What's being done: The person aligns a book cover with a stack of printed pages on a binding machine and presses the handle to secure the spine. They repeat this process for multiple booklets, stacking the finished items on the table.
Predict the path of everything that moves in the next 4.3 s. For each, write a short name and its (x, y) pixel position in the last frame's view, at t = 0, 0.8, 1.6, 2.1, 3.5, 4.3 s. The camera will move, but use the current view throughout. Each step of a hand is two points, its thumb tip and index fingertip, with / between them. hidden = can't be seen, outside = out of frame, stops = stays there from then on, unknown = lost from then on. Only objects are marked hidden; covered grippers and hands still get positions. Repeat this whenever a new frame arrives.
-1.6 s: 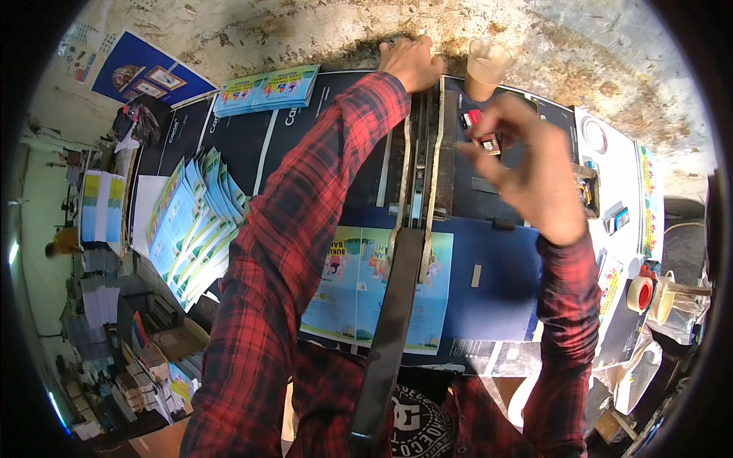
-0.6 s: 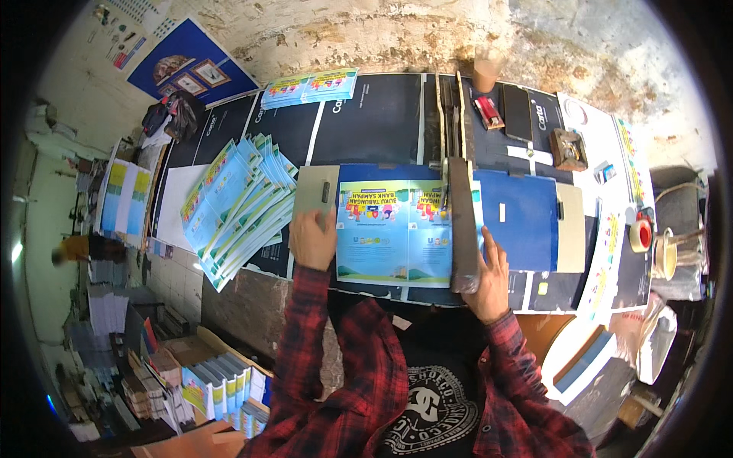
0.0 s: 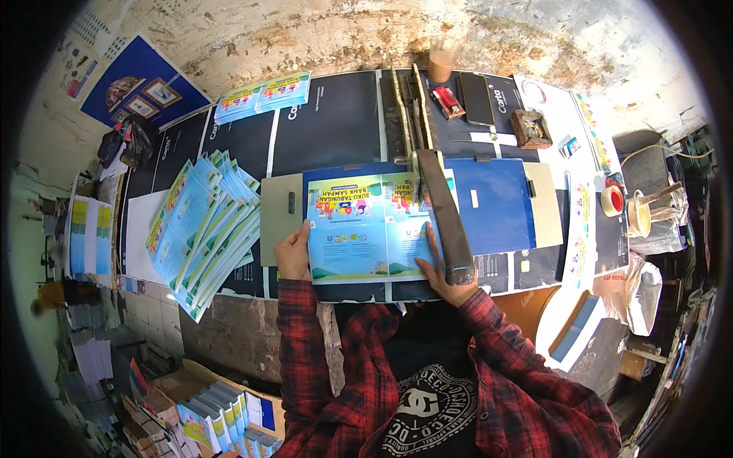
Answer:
long-arm stapler with dark lever handle: (444, 218) (444, 218) (444, 218) (442, 210) (472, 222) (440, 221)
light blue printed booklet: (386, 227) (394, 221) (400, 219) (393, 215) (372, 220) (369, 221)
left hand: (307, 224)/(312, 226) (318, 217)/(322, 218) (408, 246)/(392, 217) (409, 246)/(391, 218) (383, 252)/(367, 192) (380, 250)/(366, 190)
right hand: (422, 262)/(434, 224) (430, 250)/(442, 214) (434, 244)/(439, 214) (396, 208)/(431, 169) (440, 230)/(451, 208) (387, 268)/(410, 211)

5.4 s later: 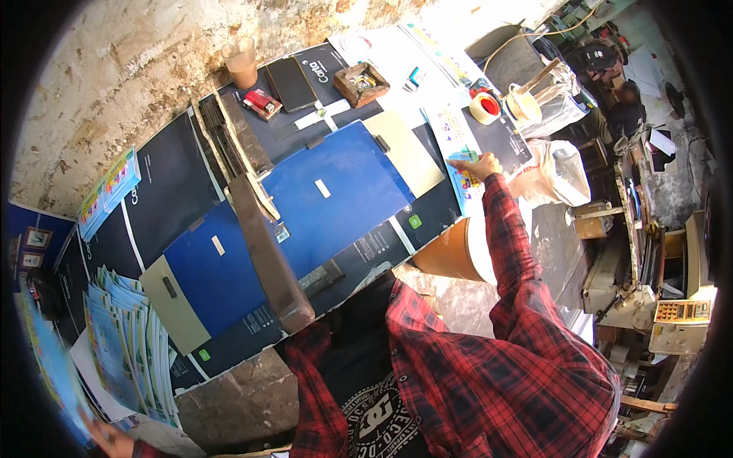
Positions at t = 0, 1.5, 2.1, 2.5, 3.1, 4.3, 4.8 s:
light blue printed booklet: (52, 361) (110, 346) stops
light blue printed booklet: (457, 158) (313, 217) (329, 211) (324, 214) (328, 205) stops
left hand: (96, 406)/(85, 394) (255, 266)/(261, 259) (254, 258)/(251, 252) (246, 260)/(252, 259) (271, 241)/(278, 240) (293, 263)/(265, 241) (304, 260)/(275, 239)
right hand: (452, 167)/(485, 161) (315, 222)/(318, 184) (331, 205)/(341, 169) (319, 212)/(335, 171) (295, 223)/(294, 191) (306, 217)/(295, 186) (220, 201)/(216, 121)

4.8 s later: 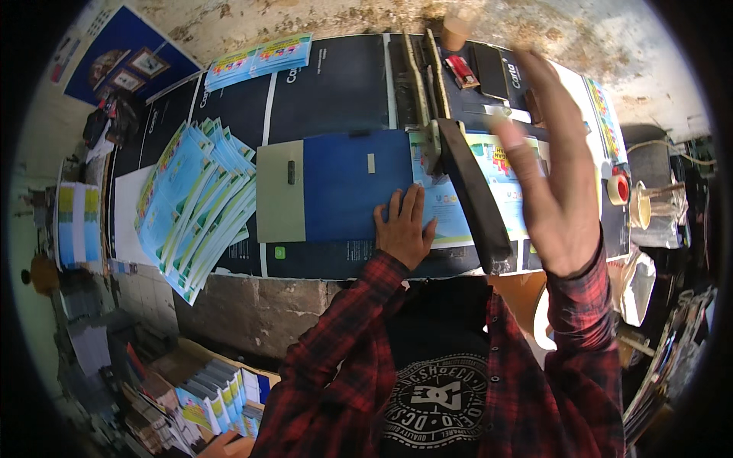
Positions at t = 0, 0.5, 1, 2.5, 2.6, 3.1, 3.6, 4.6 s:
long-arm stapler with dark lever handle: (474, 195) (458, 195) (493, 198) (459, 199) (468, 199) (481, 202) stops
light blue printed booklet: (481, 190) (483, 191) (487, 188) (455, 189) (455, 189) (452, 194) (448, 198) (408, 193)
left hand: (433, 223)/(420, 190) (436, 219)/(422, 186) (439, 218)/(440, 185) (427, 217)/(418, 182) (426, 221)/(415, 188) (390, 190)/(379, 184) (366, 180)/(360, 190) (319, 179)/(319, 183)
right hand: (492, 129)/(514, 67) (418, 231)/(442, 173) (523, 195)/(558, 173) (414, 243)/(435, 183) (428, 239)/(437, 169) (483, 214)/(501, 181) (446, 216)/(465, 179) (433, 206)/(454, 170)

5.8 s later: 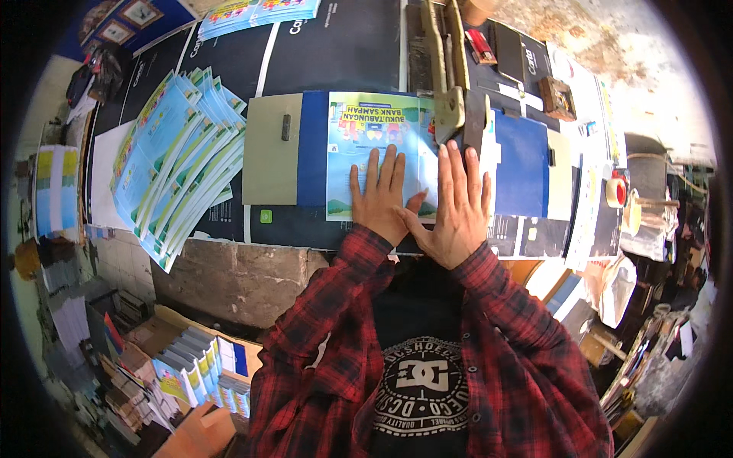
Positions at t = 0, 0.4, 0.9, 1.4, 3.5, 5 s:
long-arm stapler with dark lever handle: (467, 169) (500, 171) stops
light blue printed booklet: (417, 159) (414, 159) (391, 157) (373, 157) (152, 156) (147, 155)
light blue printed booklet: (585, 208) (585, 208) (585, 208) (585, 208) (585, 208) (483, 236)
left hand: (420, 197)/(399, 160) (402, 168)/(378, 109) (378, 166)/(351, 110) (421, 206)/(400, 149) (159, 194)/(145, 181) (427, 239)/(427, 228)
right hand: (406, 213)/(441, 157) (517, 147)/(519, 137) (462, 171)/(475, 155) (447, 174)/(467, 148) (579, 209)/(591, 211) (496, 197)/(502, 186)

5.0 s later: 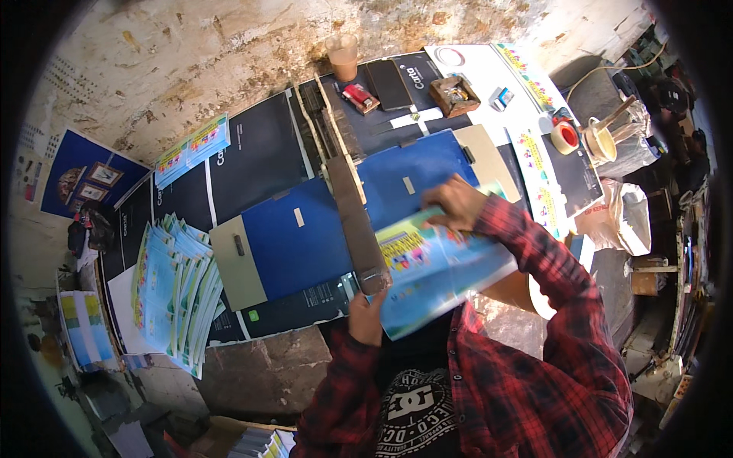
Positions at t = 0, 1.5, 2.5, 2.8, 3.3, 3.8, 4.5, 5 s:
long-arm stapler with dark lever handle: (356, 226) (356, 226) (356, 226) (356, 226) (371, 219) (383, 214) (383, 214) (362, 221)
light blue printed booklet: (441, 261) (397, 212) (412, 203) (414, 196) (421, 198) (422, 193) (399, 201) (394, 203)
left hand: (385, 288)/(384, 278) (317, 234)/(317, 239) (367, 249)/(349, 226) (372, 244)/(352, 221) (375, 247)/(353, 222) (386, 239)/(363, 213) (377, 243)/(351, 216) (376, 244)/(351, 218)
right hand: (427, 225)/(431, 211) (407, 197)/(422, 165) (383, 202)/(383, 173) (381, 178)/(387, 143) (346, 265)/(342, 212) (456, 182)/(479, 147) (436, 196)/(448, 155) (337, 258)/(327, 197)

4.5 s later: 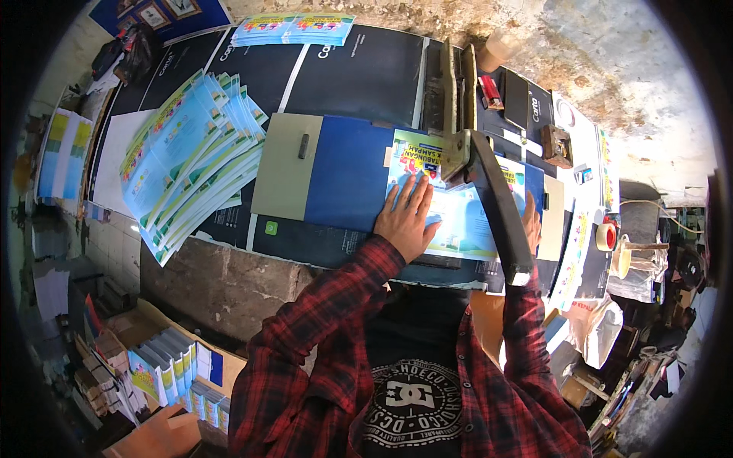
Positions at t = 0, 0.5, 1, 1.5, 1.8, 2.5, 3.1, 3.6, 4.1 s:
long-arm stapler with dark lever handle: (500, 208) (484, 204) (498, 209) (498, 209) (498, 209) (498, 209) (471, 204) (496, 206) (496, 206)
light blue printed booklet: (460, 197) (462, 197) (459, 199) (431, 199) (398, 190) (415, 194) (421, 191) (422, 190) (392, 186)
left hand: (437, 224)/(429, 186) (436, 225)/(427, 187) (433, 221)/(424, 183) (359, 175)/(358, 179) (320, 167)/(323, 172) (418, 226)/(401, 186) (422, 230)/(407, 188) (411, 202)/(402, 150) (378, 195)/(367, 143)
right hand: (500, 215)/(531, 189) (432, 221)/(468, 162) (512, 169)/(512, 139) (449, 222)/(476, 191) (419, 216)/(443, 182) (453, 213)/(469, 185) (423, 229)/(457, 179) (504, 206)/(516, 191) (456, 213)/(469, 198)

